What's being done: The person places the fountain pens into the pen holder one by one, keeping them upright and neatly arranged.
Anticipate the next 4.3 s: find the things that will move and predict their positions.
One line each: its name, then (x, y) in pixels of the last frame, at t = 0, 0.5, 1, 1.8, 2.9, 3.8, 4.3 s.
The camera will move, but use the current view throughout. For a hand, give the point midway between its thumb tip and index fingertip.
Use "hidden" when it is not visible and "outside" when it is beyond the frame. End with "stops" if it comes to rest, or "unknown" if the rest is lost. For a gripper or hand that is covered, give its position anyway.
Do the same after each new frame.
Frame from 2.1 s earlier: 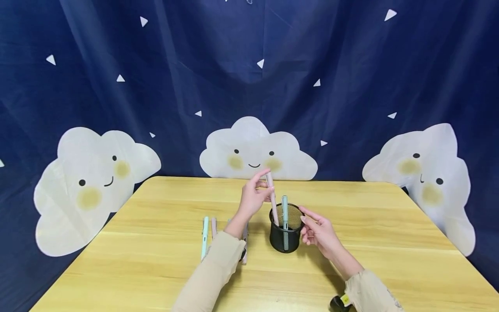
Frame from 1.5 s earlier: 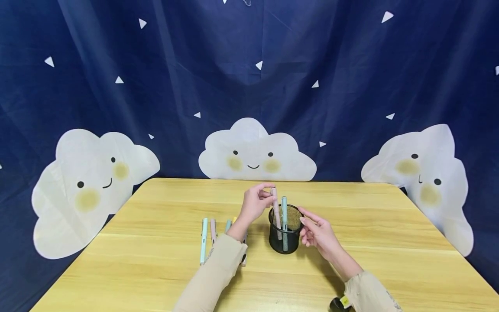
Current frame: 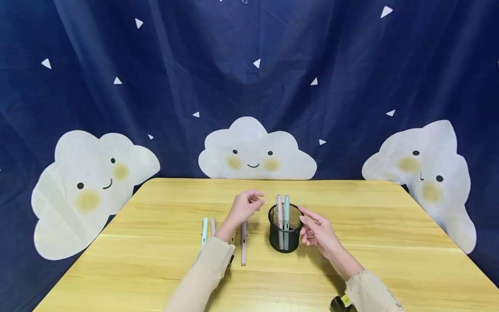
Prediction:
light blue fountain pen: (204, 234) (204, 234) (204, 234) (204, 234) (203, 242) (195, 243) (194, 239)
left hand: (263, 199) (250, 202) (231, 207) (210, 216) (200, 228) (200, 230) (200, 222)

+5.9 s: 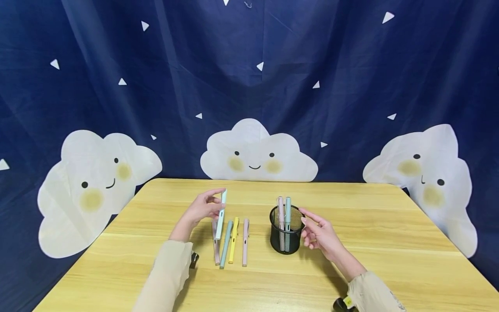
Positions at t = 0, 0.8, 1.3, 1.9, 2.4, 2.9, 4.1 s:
light blue fountain pen: (221, 215) (238, 208) (250, 207) (262, 200) (271, 198) (273, 202) (278, 221)
left hand: (223, 199) (238, 192) (249, 188) (259, 181) (266, 178) (272, 184) (279, 201)

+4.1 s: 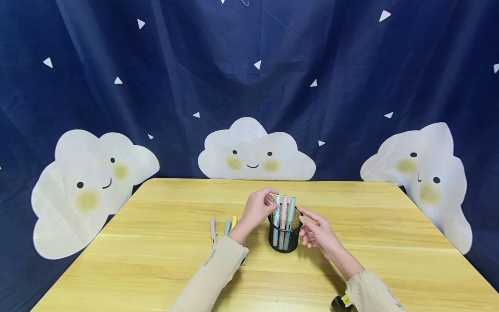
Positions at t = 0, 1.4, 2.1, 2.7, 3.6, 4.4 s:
left hand: (277, 200) (253, 199) (243, 198) (232, 198) (218, 208) (213, 219)

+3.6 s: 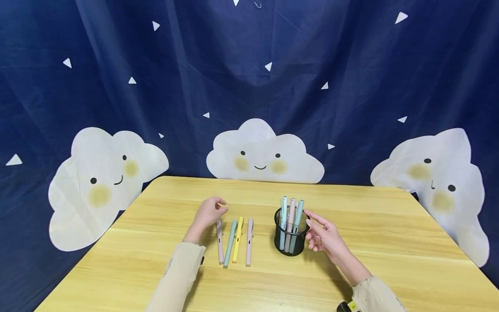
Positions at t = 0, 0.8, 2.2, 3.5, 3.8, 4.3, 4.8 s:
pink fountain pen: (220, 242) (220, 242) (219, 240) (216, 240) (216, 239) (214, 236) (213, 233)
left hand: (225, 208) (220, 218) (220, 224) (221, 228) (220, 228) (217, 226) (216, 220)

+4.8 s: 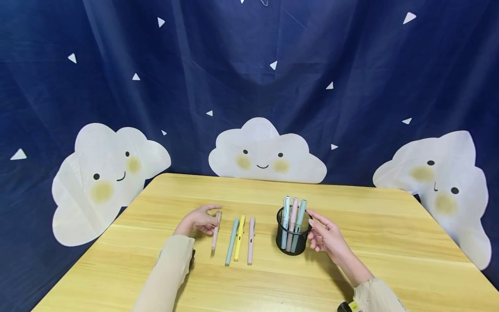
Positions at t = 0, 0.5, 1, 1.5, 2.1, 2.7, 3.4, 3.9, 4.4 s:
pink fountain pen: (216, 231) (220, 228) (228, 223) (235, 221) (248, 217) (257, 215) (267, 215) (272, 208) (274, 201)
left hand: (218, 218) (222, 214) (228, 210) (233, 209) (250, 204) (260, 199) (270, 197) (272, 189) (270, 180)

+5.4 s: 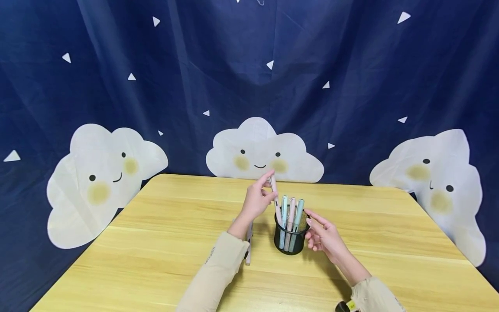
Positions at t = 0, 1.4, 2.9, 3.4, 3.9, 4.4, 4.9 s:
pink fountain pen: (277, 202) (281, 214) (282, 221) (283, 221) (285, 222) stops
left hand: (275, 182) (282, 194) (285, 200) (285, 197) (286, 197) (289, 203) (283, 197)

